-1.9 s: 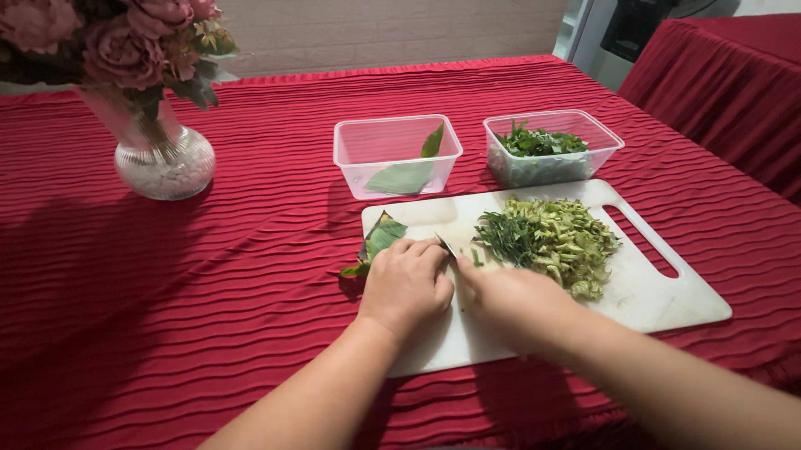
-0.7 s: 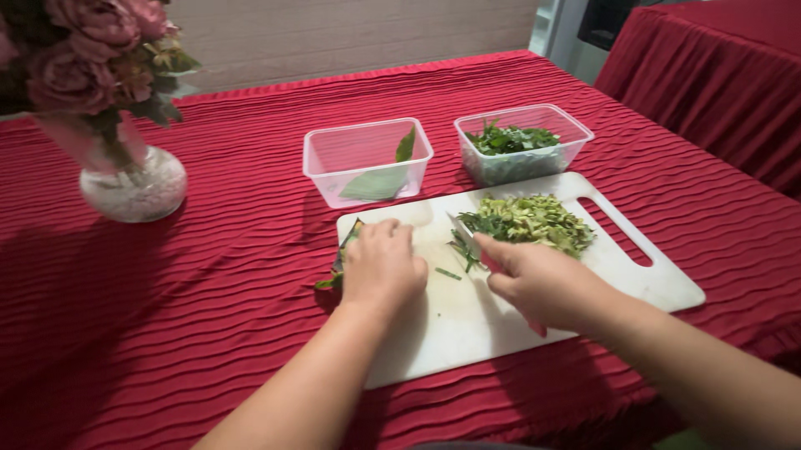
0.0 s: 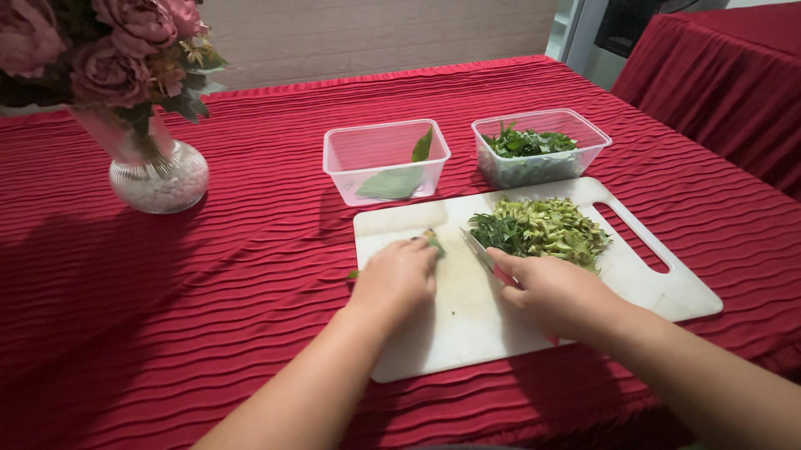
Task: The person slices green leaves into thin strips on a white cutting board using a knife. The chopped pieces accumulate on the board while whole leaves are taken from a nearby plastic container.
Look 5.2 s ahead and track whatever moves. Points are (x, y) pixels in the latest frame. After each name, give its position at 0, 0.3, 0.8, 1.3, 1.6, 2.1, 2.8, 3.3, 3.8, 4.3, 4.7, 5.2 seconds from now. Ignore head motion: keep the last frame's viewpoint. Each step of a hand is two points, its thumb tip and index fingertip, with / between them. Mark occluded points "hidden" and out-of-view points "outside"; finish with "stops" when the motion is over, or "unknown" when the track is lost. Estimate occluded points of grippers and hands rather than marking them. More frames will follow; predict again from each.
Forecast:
small knife with red handle: (496, 269) (489, 276) (479, 284) (477, 275) (465, 279) (464, 274) (453, 265) (461, 271) (472, 281) (460, 279) (467, 289) (480, 276)
folded green leaf bundle: (407, 251) (422, 256) (414, 250) (404, 253) (391, 256) (389, 256) (390, 258) (397, 258) (392, 260) stops
left hand: (430, 268)/(434, 252) (417, 266)/(430, 248) (400, 252)/(415, 244) (428, 266)/(422, 235) (438, 282)/(432, 254) (433, 284)/(432, 257) (436, 282)/(436, 257) stops
right hand: (497, 285)/(480, 243) (496, 300)/(483, 254) (488, 304)/(468, 265) (479, 295)/(469, 257) (469, 301)/(455, 256) (475, 299)/(466, 269) (466, 290)/(457, 267) (466, 286)/(458, 264) (480, 305)/(467, 268) (470, 299)/(447, 260) (478, 315)/(453, 267) (481, 296)/(464, 256)

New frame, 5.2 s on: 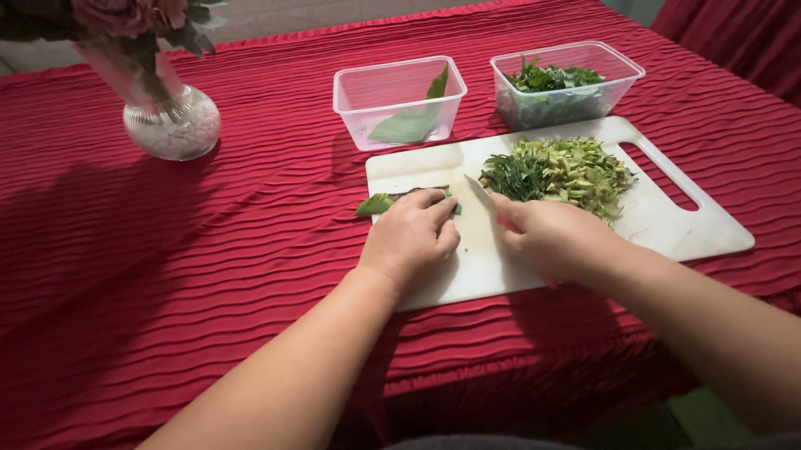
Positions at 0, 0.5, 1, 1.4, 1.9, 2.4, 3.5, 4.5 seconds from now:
small knife with red handle: (496, 212) (487, 234) (465, 215) (482, 228) (487, 239) (454, 209) (475, 221) (474, 221)
left hand: (451, 223)/(453, 200) (451, 223)/(453, 211) (453, 227)/(452, 215) (449, 227)/(449, 214) (446, 226)/(448, 212) (449, 232)/(444, 215) (442, 225)/(447, 212) (437, 228)/(437, 211)
right hand: (496, 232)/(479, 194) (495, 257)/(473, 215) (473, 233)/(458, 205) (493, 251)/(479, 222) (501, 263)/(480, 223) (458, 224)/(444, 196) (481, 245)/(462, 202) (485, 246)/(468, 220)

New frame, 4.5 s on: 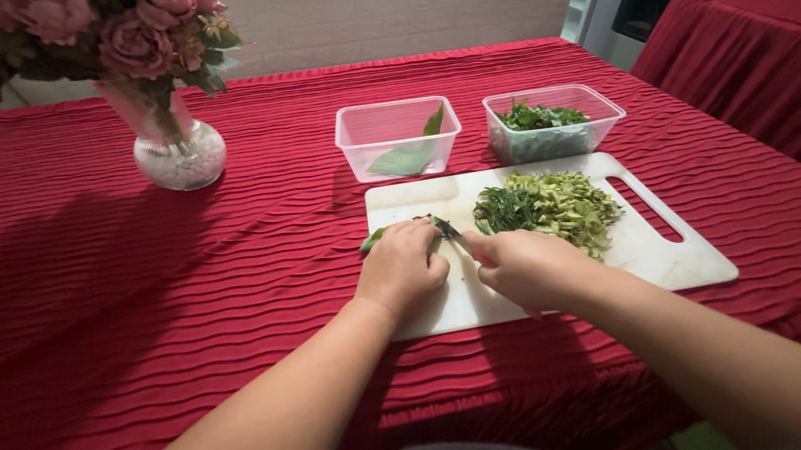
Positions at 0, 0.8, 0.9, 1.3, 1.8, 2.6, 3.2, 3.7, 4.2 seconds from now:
small knife with red handle: (469, 249) (482, 249) (489, 231) (468, 246) (465, 251) (467, 244) (471, 264) (476, 242) (462, 244)
folded green leaf bundle: (404, 230) (407, 230) (409, 229) (424, 228) (428, 227) stops
right hand: (481, 273)/(464, 247) (492, 272)/(476, 239) (496, 251)/(480, 220) (480, 268)/(457, 231) (473, 271)/(457, 240) (475, 266)/(449, 233) (485, 289)/(458, 244) (481, 261)/(465, 222) (473, 266)/(459, 255)

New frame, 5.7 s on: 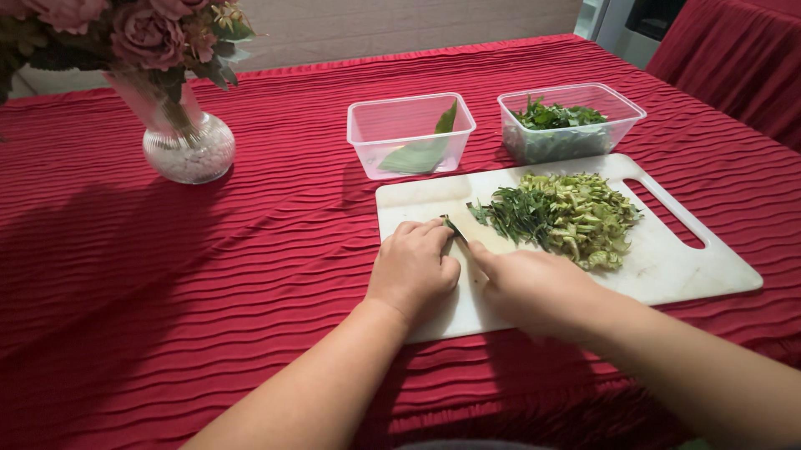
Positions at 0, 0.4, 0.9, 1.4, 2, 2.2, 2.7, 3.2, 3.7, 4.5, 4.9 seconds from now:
small knife with red handle: (473, 254) (492, 237) (472, 250) (476, 257) (479, 254) (475, 252) (473, 254) (493, 240) (470, 245) (475, 240) (479, 253)
right hand: (488, 275)/(468, 245) (490, 255)/(475, 227) (484, 273)/(474, 258) (500, 286)/(472, 246) (488, 281)/(475, 252) (483, 277)/(466, 238) (490, 275)/(470, 243) (496, 258)/(483, 237) (471, 267)/(455, 238) (478, 262)/(467, 226) (487, 278)/(467, 240)

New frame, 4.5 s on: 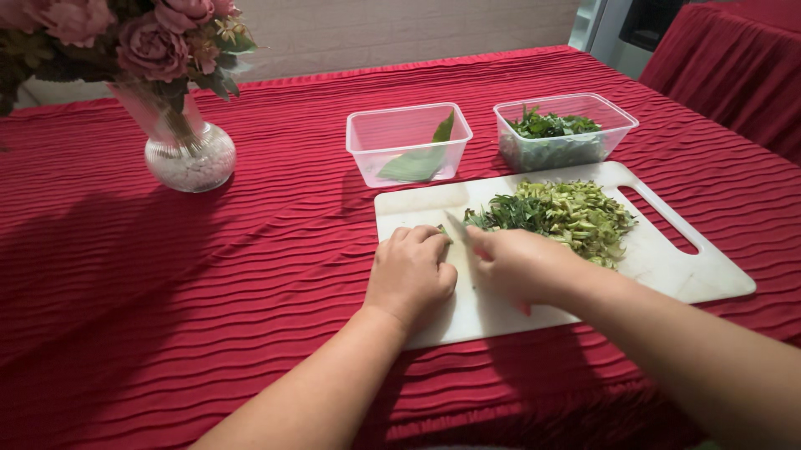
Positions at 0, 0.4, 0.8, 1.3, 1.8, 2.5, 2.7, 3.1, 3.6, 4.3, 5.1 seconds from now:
small knife with red handle: (473, 245) (477, 258) (462, 245) (474, 262) (478, 258) (474, 261) (474, 258) (486, 255) (466, 247) (478, 265) (480, 249)
right hand: (476, 267)/(465, 231) (485, 283)/(466, 246) (477, 265)/(459, 236) (484, 286)/(468, 249) (481, 281)/(466, 238) (503, 291)/(473, 260) (484, 280)/(468, 248) (489, 279)/(468, 232) (473, 271)/(455, 238) (488, 292)/(465, 247) (480, 270)/(471, 241)

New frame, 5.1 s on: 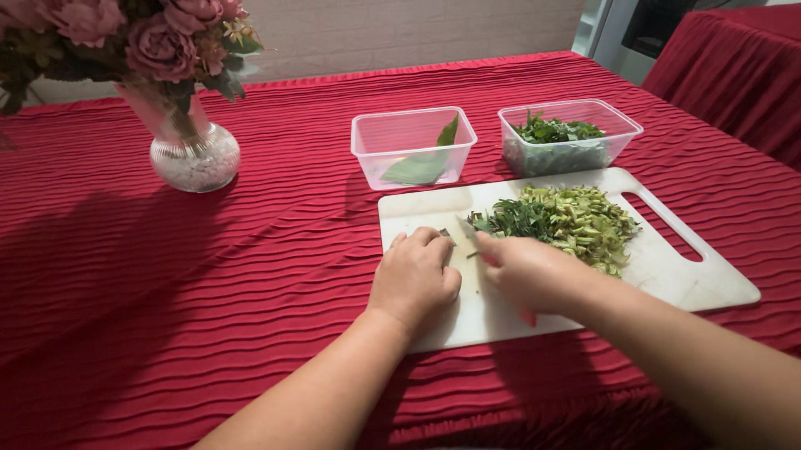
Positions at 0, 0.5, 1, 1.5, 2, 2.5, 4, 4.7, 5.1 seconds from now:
small knife with red handle: (483, 251) (477, 262) (475, 258) (495, 261) (465, 247) (478, 263) (487, 251) (463, 247) (480, 261)
right hand: (484, 272)/(475, 243) (485, 289)/(464, 254) (483, 289)/(467, 250) (499, 285)/(480, 233) (475, 274)/(456, 237) (481, 287)/(468, 260) (489, 271)/(470, 230) (472, 271)/(451, 229) (483, 284)/(471, 244)

